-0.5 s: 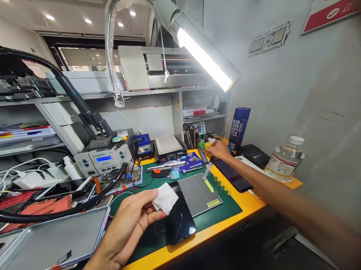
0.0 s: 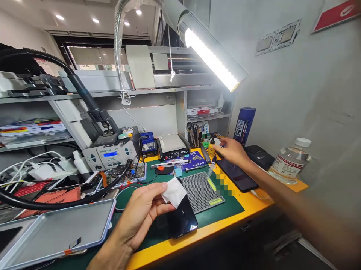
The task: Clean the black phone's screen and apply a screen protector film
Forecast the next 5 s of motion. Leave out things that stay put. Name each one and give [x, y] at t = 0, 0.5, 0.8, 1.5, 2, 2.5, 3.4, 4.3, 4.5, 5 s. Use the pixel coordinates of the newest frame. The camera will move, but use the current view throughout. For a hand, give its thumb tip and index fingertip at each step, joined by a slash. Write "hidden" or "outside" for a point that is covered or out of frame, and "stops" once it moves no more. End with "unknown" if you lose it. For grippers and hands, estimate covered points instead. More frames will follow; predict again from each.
black smartphone: [181, 210] [181, 210] [181, 210] [181, 210] [179, 206] [179, 204] [162, 207] outside outside outside
white cleaning wipe: [174, 192] [192, 219] [196, 237] [210, 246] [215, 203] [215, 206] [187, 235] [182, 257] [183, 254] [180, 269]
left hand: [170, 185]/[175, 188] [192, 206]/[194, 214] [196, 219]/[199, 231] [197, 237]/[200, 235] [168, 194]/[165, 201] [175, 191]/[170, 197] [164, 204]/[157, 203] outside outside outside
right hand: [211, 146]/[213, 147] [195, 198]/[194, 216] [194, 215]/[196, 230] [212, 231]/[208, 241] [214, 197]/[209, 199] [214, 196]/[206, 202] [191, 210]/[174, 211] [174, 253]/outside [183, 224]/[175, 259] [178, 260]/outside

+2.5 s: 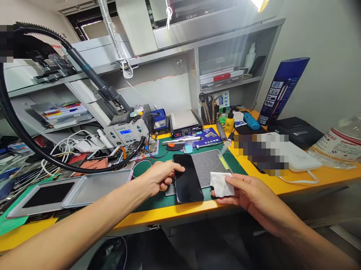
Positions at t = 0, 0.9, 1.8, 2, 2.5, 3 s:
black smartphone: [187, 178] [166, 180] [166, 268] outside outside outside
white cleaning wipe: [222, 184] [185, 208] [178, 226] [182, 222] [178, 233] [178, 236]
left hand: [182, 166]/[177, 172] [165, 178]/[160, 176] outside outside/[174, 263] [170, 268]/[184, 251] [162, 261]/[173, 247]
right hand: [221, 175]/[213, 180] [190, 187]/[176, 185] [169, 221]/[179, 240] [185, 197]/[175, 224] [176, 226]/[179, 239] [174, 229]/[177, 234]

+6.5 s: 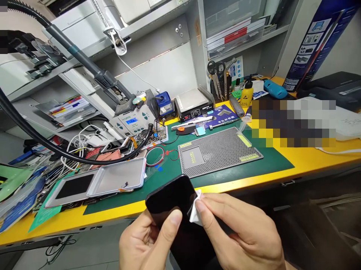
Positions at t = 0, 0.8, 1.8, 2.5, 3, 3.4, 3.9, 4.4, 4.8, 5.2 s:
black smartphone: [182, 224] [185, 221] [194, 241] [193, 239] [192, 238] [197, 248] [191, 240] [199, 255] stops
white cleaning wipe: [196, 209] [198, 204] [239, 225] [217, 230] outside [219, 232] outside [220, 225] [224, 186] [233, 224]
left hand: [179, 212]/[178, 201] [177, 199]/[175, 190] [182, 200]/[185, 193] [185, 204]/[185, 187] [189, 205]/[188, 206] [193, 213]/[197, 200] [190, 208]/[191, 210] [195, 221]/[198, 205] [193, 227]/[199, 225] [192, 226]/[197, 218]
right hand: [202, 209]/[193, 210] [193, 188]/[196, 207] [222, 210]/[218, 208] [198, 216]/[214, 217] outside/[227, 269] [202, 213]/[216, 220] [205, 266]/[226, 267] [204, 208]/[206, 200] [211, 174]/[215, 177] [224, 201]/[223, 204]

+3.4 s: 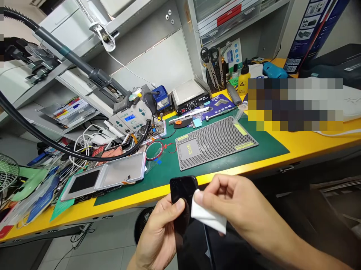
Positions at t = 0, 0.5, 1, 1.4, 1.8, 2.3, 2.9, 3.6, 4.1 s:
black smartphone: [191, 229] [184, 222] [191, 234] [190, 234] [189, 233] [189, 232] [172, 195] [165, 181] [168, 180]
white cleaning wipe: [208, 214] [207, 255] [210, 208] [213, 173] [220, 206] [197, 206] [194, 196] [202, 210] [221, 234]
left hand: [186, 200]/[191, 188] [183, 195]/[185, 196] [187, 206]/[192, 192] [186, 212]/[192, 209] [184, 210]/[191, 204] [191, 219]/[194, 212] [170, 184]/[166, 169] [160, 164]/[156, 157] [153, 165]/[151, 156]
right hand: [191, 198]/[206, 204] [195, 243]/[218, 245] [194, 193]/[199, 187] [200, 162]/[206, 165] [212, 187]/[212, 190] [203, 197]/[195, 202] [194, 183]/[199, 196] [199, 197]/[205, 210] [209, 216]/[216, 224]

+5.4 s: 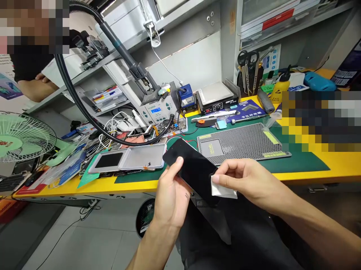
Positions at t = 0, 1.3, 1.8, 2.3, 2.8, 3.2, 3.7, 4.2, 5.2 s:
black smartphone: [195, 172] [205, 240] [211, 234] [214, 224] [219, 229] [214, 227] [203, 221] [207, 220] [206, 216]
white cleaning wipe: [223, 188] [216, 200] [217, 194] [220, 184] [226, 188] [231, 192] [242, 210] [272, 197] [215, 195]
left hand: [182, 156]/[184, 151] [213, 238]/[191, 217] [210, 224]/[195, 226] [214, 223]/[208, 229] [217, 232]/[210, 232] [215, 230]/[213, 217] [205, 211]/[195, 215] [210, 213]/[206, 220] [205, 221]/[207, 233]
right hand: [211, 179]/[216, 184] [217, 197]/[218, 205] [221, 196]/[220, 201] [224, 186]/[221, 189] [228, 190]/[226, 193] [232, 194]/[228, 197] [239, 207]/[239, 215] [268, 186]/[258, 184] [224, 201]/[218, 204]

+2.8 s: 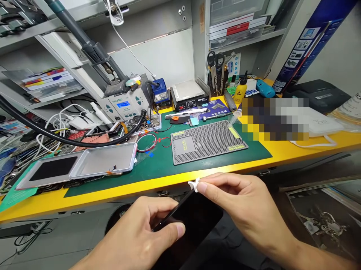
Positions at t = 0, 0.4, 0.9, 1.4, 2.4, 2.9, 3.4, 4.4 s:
black smartphone: [189, 227] [184, 227] [173, 223] [177, 221] [176, 217] [168, 210] [173, 200] [168, 189]
white cleaning wipe: [195, 184] [199, 188] [211, 203] [234, 186] [183, 195] [203, 188] [201, 182] [211, 245]
left hand: [187, 232]/[181, 232] [184, 231]/[184, 216] [175, 212]/[165, 219] [180, 214]/[177, 221] [174, 223]/[177, 235] [176, 208]/[181, 201] [176, 191]/[172, 200] [172, 170]/[172, 165]
right hand: [196, 187]/[195, 190] [200, 190]/[197, 193] [207, 201]/[208, 208] [231, 177]/[224, 176] [192, 199]/[186, 204] [199, 181]/[194, 177] [200, 168]/[198, 179] [196, 220]/[205, 229]

